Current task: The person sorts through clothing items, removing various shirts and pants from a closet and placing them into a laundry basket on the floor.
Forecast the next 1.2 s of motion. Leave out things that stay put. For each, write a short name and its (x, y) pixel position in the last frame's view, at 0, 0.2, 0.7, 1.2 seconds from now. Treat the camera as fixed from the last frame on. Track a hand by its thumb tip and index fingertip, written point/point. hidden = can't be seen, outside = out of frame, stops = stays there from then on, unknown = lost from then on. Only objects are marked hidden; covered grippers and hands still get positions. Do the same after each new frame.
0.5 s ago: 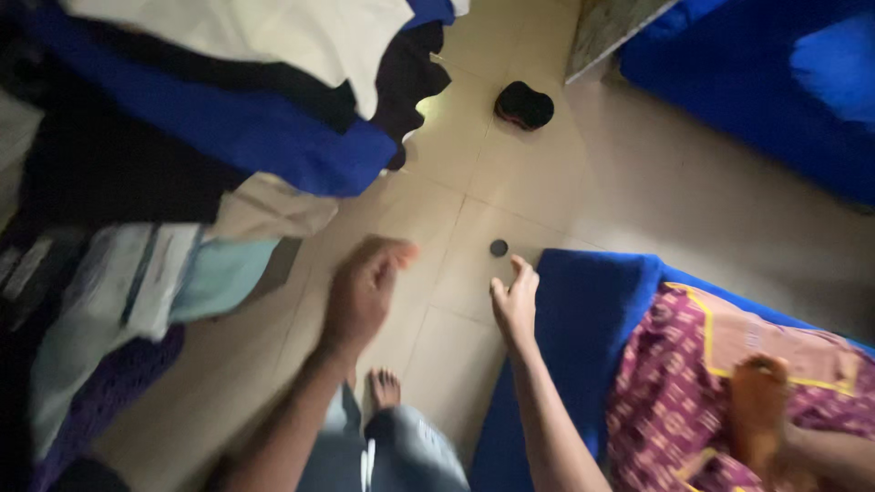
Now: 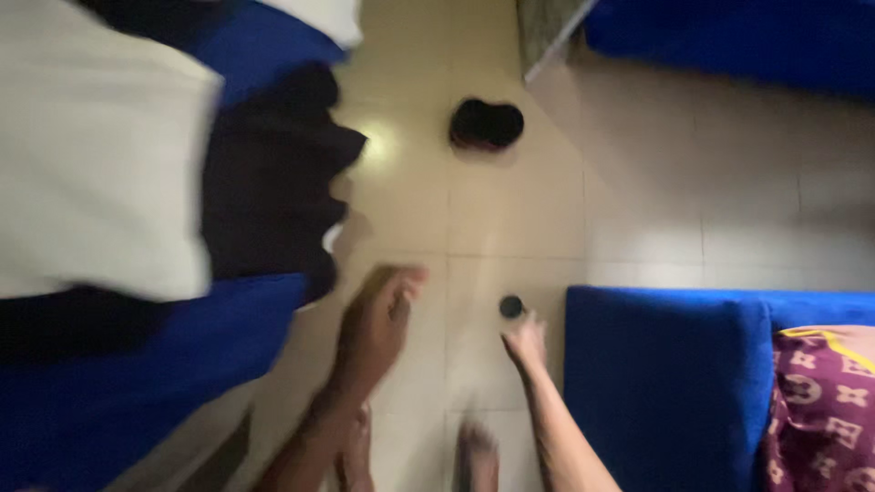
small dark round lid: (510, 306) (510, 306) (507, 312) (583, 219)
left hand: (405, 293)/(422, 273) (422, 248)/(434, 237) (451, 238)/(451, 224) (519, 175)/(494, 163)
right hand: (502, 331)/(529, 304) (493, 337)/(524, 316) (504, 308)/(505, 307) (579, 219)/(587, 219)

